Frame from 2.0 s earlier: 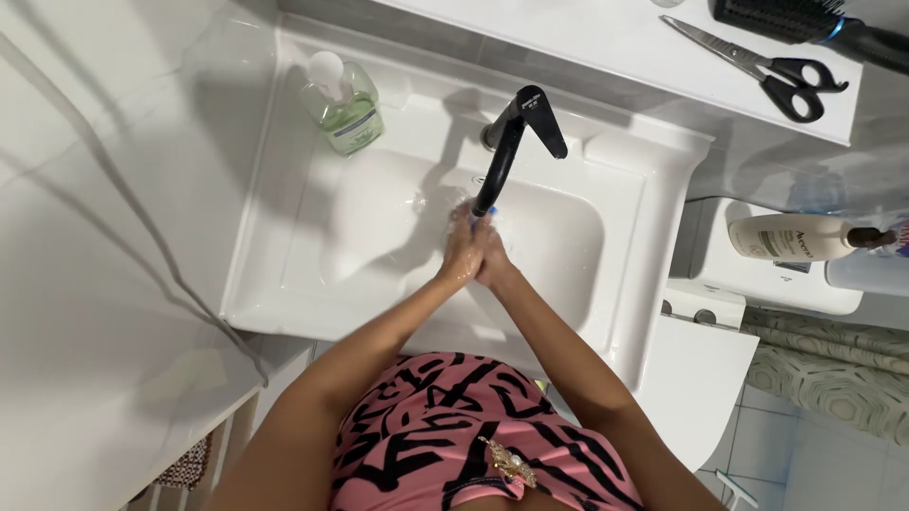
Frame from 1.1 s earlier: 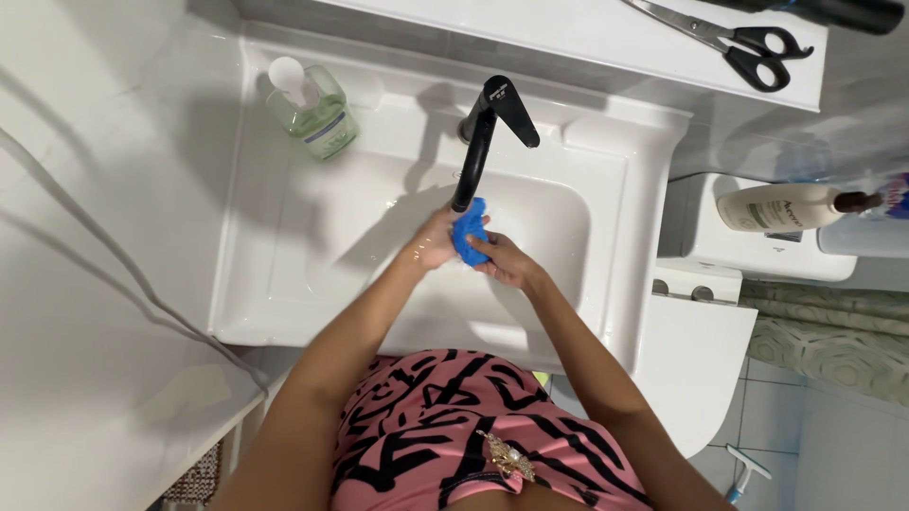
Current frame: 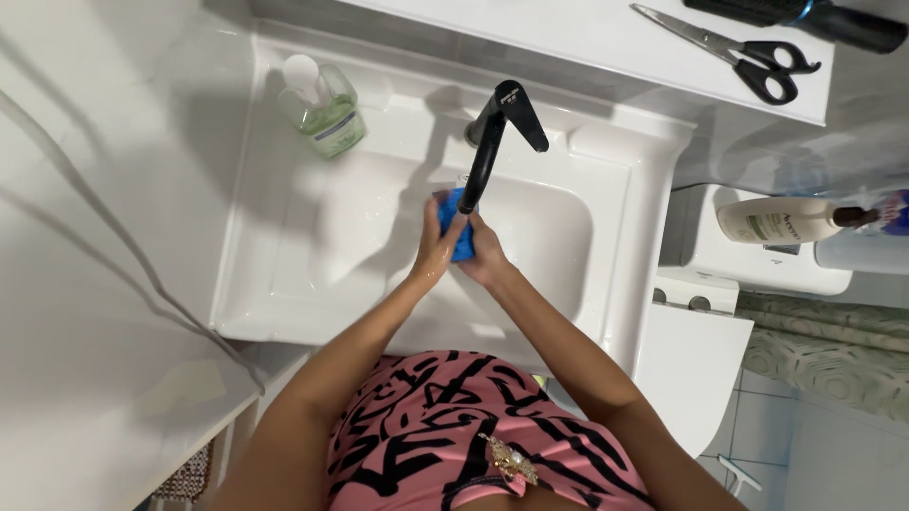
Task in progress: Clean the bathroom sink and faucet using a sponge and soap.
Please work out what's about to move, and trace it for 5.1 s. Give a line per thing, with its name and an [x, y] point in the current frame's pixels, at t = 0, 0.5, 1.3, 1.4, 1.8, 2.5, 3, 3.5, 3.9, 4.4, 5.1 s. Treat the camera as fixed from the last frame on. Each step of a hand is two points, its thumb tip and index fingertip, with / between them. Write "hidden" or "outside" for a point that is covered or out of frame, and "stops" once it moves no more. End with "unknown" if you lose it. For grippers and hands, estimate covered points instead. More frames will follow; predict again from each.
blue sponge: [454, 224] [476, 216] [399, 239] [394, 220] [377, 170] [376, 170] [352, 211] [482, 228] [433, 101] [488, 140] [574, 189]
black faucet lever: [523, 115] [523, 115] [523, 115] [523, 115] [523, 115] [523, 115] [523, 115] [519, 112] [551, 123] stops
left hand: [461, 212]/[450, 193] [472, 219]/[465, 193] [382, 204]/[402, 213] [361, 186]/[396, 189] [334, 142]/[379, 132] [335, 143]/[383, 139] [311, 182]/[354, 157] [477, 193]/[494, 192] [455, 98]/[431, 91] [460, 185]/[454, 113] [569, 192]/[575, 151]
right hand: [472, 208]/[448, 210] [468, 218]/[450, 219] [394, 199]/[391, 182] [345, 110]/[348, 96] [348, 82]/[357, 89] [340, 66]/[358, 75] [306, 38]/[329, 58] [501, 138]/[542, 90] [533, 177]/[557, 138] [542, 248]/[543, 227] [600, 293]/[598, 274]

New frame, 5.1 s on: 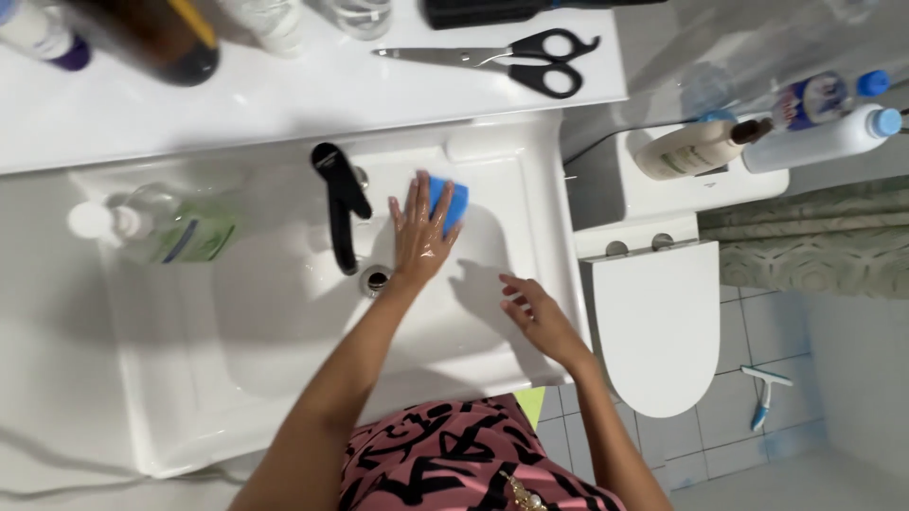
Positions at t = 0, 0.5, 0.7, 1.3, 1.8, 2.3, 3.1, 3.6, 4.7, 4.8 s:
blue sponge: [445, 203] [459, 176] [465, 166] [545, 252] [547, 298] [416, 336] [252, 316] [210, 376] [158, 197] [187, 224]
clear pump bottle of green soap: [173, 226] [173, 226] [173, 226] [173, 226] [173, 226] [173, 226] [173, 226] [173, 226] [334, 299] [338, 303]
left hand: [443, 207]/[427, 168] [464, 182]/[458, 166] [485, 179]/[460, 151] [551, 270]/[542, 235] [563, 342]/[565, 304] [425, 334]/[416, 316] [263, 324]/[243, 306] [233, 384]/[184, 366] [205, 207]/[130, 187] [222, 230]/[157, 215]
right hand: [503, 301]/[501, 277] [532, 326]/[525, 299] [549, 321]/[541, 294] [583, 318]/[568, 299] [568, 300]/[560, 282] [467, 310]/[460, 291] [424, 324]/[418, 300] [245, 346]/[244, 255] [294, 360]/[310, 275] [296, 366]/[313, 281]

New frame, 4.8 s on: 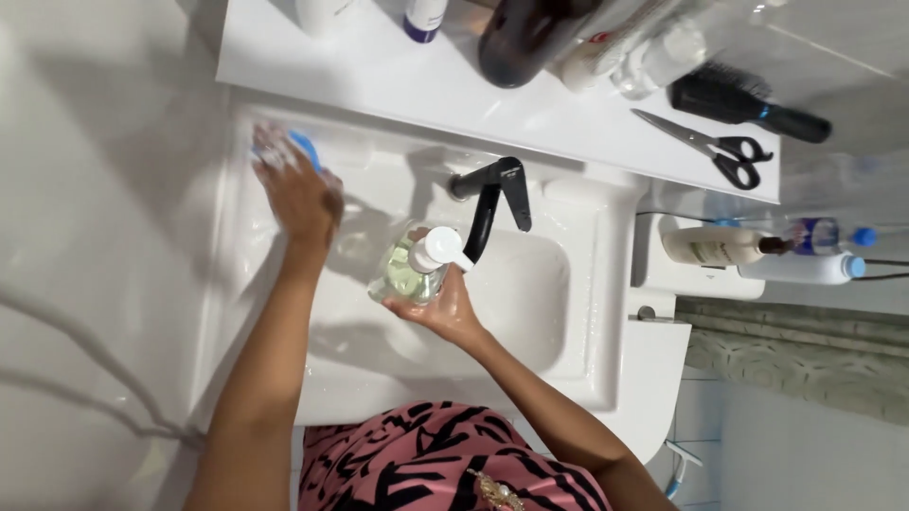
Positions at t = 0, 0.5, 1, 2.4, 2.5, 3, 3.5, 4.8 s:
blue sponge: [297, 149] [325, 171] [320, 171] [326, 133] [276, 126] [308, 132] [272, 328] [545, 196]
clear pump bottle of green soap: [416, 265] [423, 259] [428, 265] [431, 275] [432, 281] [448, 300] [405, 325] [610, 355]
left hand: [321, 166]/[278, 130] [331, 181]/[291, 142] [338, 183]/[327, 158] [335, 158]/[349, 144] [310, 151]/[303, 124] [327, 150]/[330, 127] [279, 355]/[265, 320] [539, 208]/[557, 192]
right hand: [385, 306]/[414, 236] [394, 299]/[430, 231] [400, 309]/[436, 236] [415, 318]/[441, 243] [417, 323]/[445, 246] [432, 345]/[461, 268] [393, 386]/[396, 308] [578, 362]/[635, 334]

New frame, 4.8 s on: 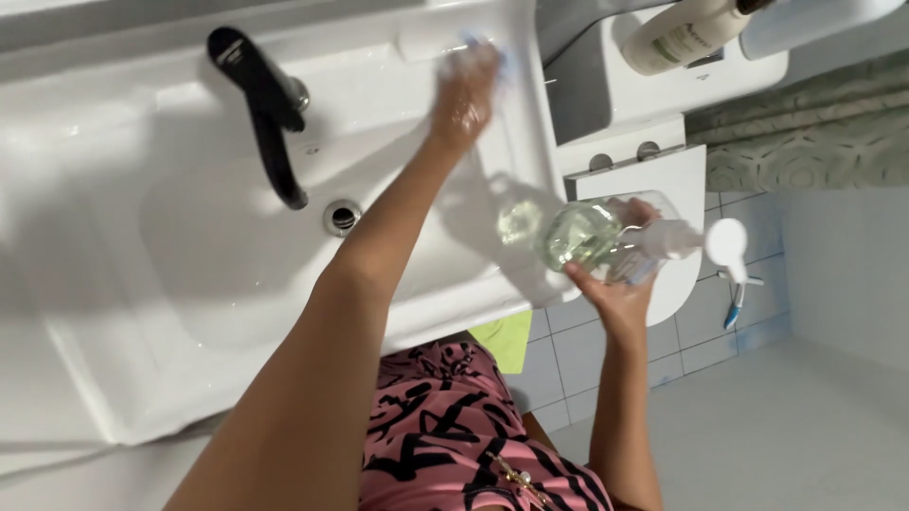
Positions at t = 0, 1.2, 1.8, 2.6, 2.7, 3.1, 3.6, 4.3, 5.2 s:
blue sponge: [483, 58] [446, 34] [352, 85] [225, 80] [241, 73] [255, 46] [148, 153] [182, 339] [261, 160]
clear pump bottle of green soap: [608, 238] [550, 222] [496, 221] [462, 231] [461, 238] [448, 242] [410, 270] [114, 243] [67, 185]
left hand: [484, 77]/[493, 45] [452, 61]/[469, 32] [346, 102]/[342, 94] [239, 85]/[210, 60] [278, 77]/[267, 66] [229, 19]/[242, 19] [192, 165]/[157, 142] [210, 344]/[171, 337] [259, 166]/[250, 144]
right hand: [565, 266]/[633, 203] [520, 261]/[555, 183] [472, 267]/[495, 184] [444, 277]/[465, 188] [444, 283]/[460, 198] [431, 287]/[446, 203] [401, 327]/[396, 241] [130, 296]/[106, 184] [316, 288]/[291, 257]

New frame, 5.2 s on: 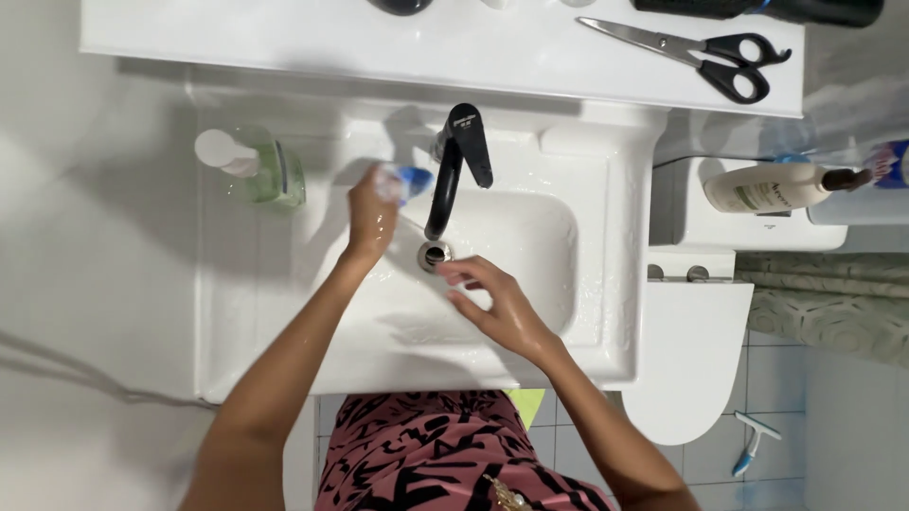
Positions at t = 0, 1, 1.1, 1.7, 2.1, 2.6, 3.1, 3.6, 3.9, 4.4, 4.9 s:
blue sponge: [406, 183] [436, 148] [514, 128] [488, 158] [487, 159] [460, 159] [398, 106] [485, 132] [535, 146] [614, 170] [504, 140]
black faucet lever: [473, 143] [484, 139] [484, 135] [484, 116] stops
left hand: [404, 187]/[403, 169] [465, 179]/[452, 138] [516, 149]/[514, 108] [472, 176]/[479, 157] [468, 175]/[439, 170] [437, 162]/[420, 133] [393, 139]/[391, 108] [300, 33]/outside [282, 57]/[244, 48] [424, 195]/[417, 173] [514, 162]/[521, 136]
right hand: [444, 299]/[433, 268] [480, 196]/[482, 173] [501, 210]/[502, 176] [558, 292]/[553, 270] [551, 278]/[539, 252] [526, 258]/[524, 254] [510, 273]/[499, 248] [499, 287]/[491, 262] [510, 290]/[507, 267] [538, 234]/[567, 192] [597, 207]/[596, 183]

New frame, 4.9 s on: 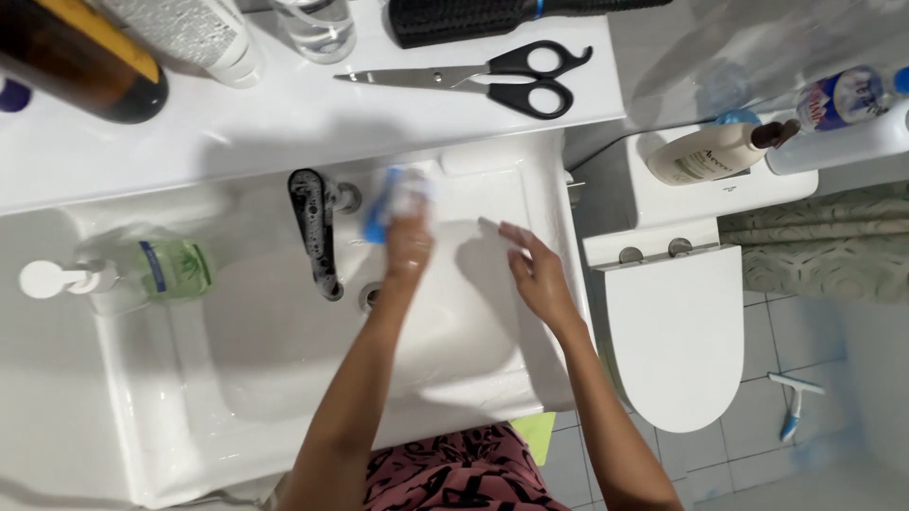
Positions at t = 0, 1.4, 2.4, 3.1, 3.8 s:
blue sponge: [395, 203] [519, 182] [296, 291] [306, 292] [412, 308]
left hand: [426, 210]/[424, 185] [525, 213]/[524, 167] [306, 324]/[297, 290] [325, 307]/[308, 281] [411, 331]/[406, 307]
right hand: [512, 248]/[506, 221] [537, 313]/[525, 293] [506, 342]/[495, 319] [500, 344]/[490, 318] [500, 350]/[489, 326]

